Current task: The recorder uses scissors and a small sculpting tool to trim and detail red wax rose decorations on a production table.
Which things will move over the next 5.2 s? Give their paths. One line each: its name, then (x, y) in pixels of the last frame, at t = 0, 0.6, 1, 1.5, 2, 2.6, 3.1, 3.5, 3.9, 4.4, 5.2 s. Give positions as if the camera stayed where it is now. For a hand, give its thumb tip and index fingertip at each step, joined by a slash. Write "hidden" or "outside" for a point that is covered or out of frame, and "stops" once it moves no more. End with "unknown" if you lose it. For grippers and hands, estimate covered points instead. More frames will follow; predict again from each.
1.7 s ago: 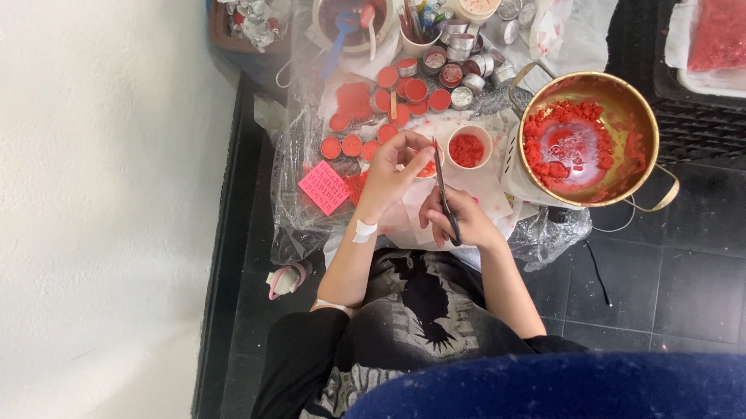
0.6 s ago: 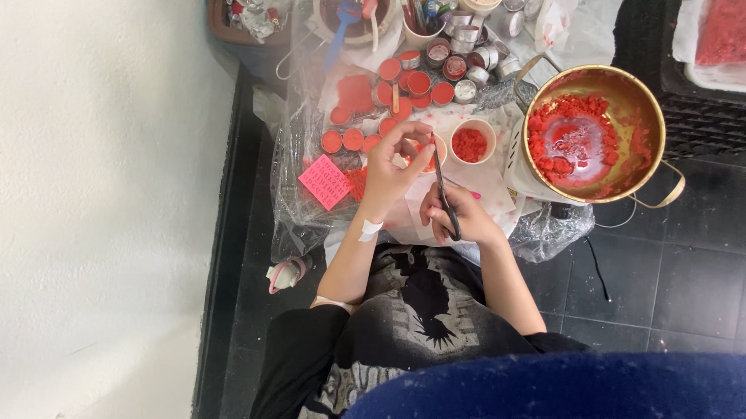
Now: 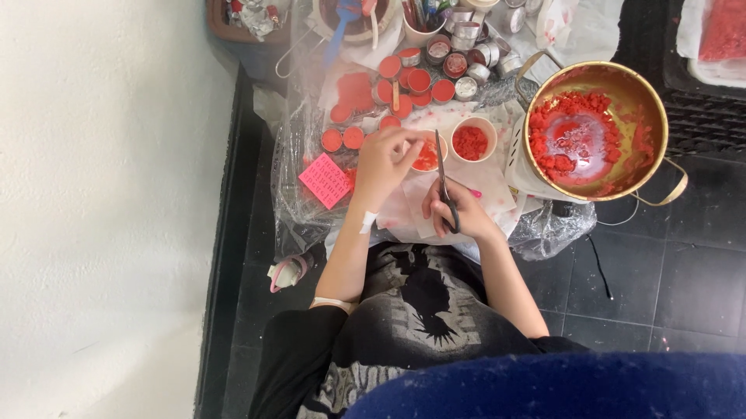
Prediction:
black-handled scissors: (443, 186) (437, 194) (460, 193) (466, 185) (441, 187) (470, 181) (490, 199) (480, 185) (478, 159) (480, 158) (445, 193)
embossed red wax sheet: (352, 179) (352, 179) (352, 179) (352, 179) (352, 179) (352, 179) (374, 171) (390, 162) (436, 155) (427, 160) (402, 149)
left hand: (422, 145)/(422, 138) (422, 137)/(424, 130) (421, 154)/(427, 146) (418, 151)/(424, 135) (436, 169)/(418, 136) (418, 150)/(430, 141) (375, 183)/(368, 160) (381, 158)/(383, 144) (426, 178)/(434, 151) (423, 172)/(420, 154) (410, 167)/(398, 146)
right hand: (432, 201)/(437, 201) (424, 217)/(430, 213) (438, 209)/(441, 202) (445, 205)/(463, 174) (449, 205)/(445, 171) (454, 198)/(465, 173) (467, 228)/(473, 190) (456, 197)/(463, 189) (445, 166)/(466, 160) (450, 166)/(469, 163) (433, 211)/(429, 197)

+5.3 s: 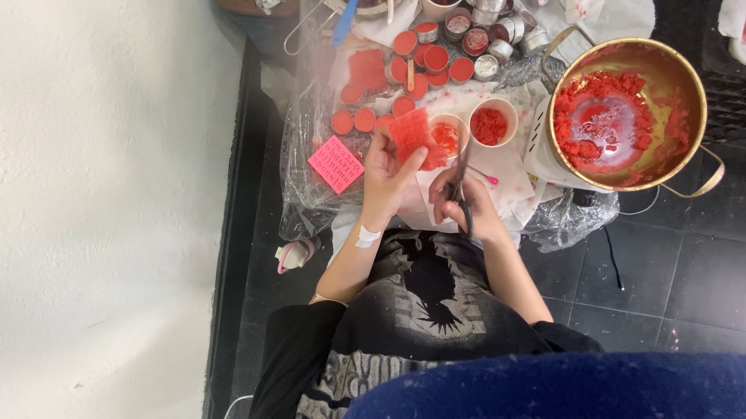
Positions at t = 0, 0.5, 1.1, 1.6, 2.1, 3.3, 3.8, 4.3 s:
black-handled scissors: (459, 183) (485, 161) (509, 146) (516, 146) (515, 124) (483, 148) stops
embossed red wax sheet: (414, 139) (432, 157) (405, 147) (392, 147) (402, 143) (417, 149) stops
left hand: (422, 153)/(408, 133) (443, 172)/(431, 151) (414, 152)/(406, 131) (401, 149)/(391, 128) (413, 158)/(396, 122) (425, 158)/(415, 128) stops
right hand: (441, 212)/(435, 194) (451, 173)/(463, 159) (480, 152)/(492, 145) (482, 144)/(499, 137) (498, 131)/(510, 122) (447, 156)/(469, 148) (449, 155)/(469, 148) (454, 152)/(471, 145)

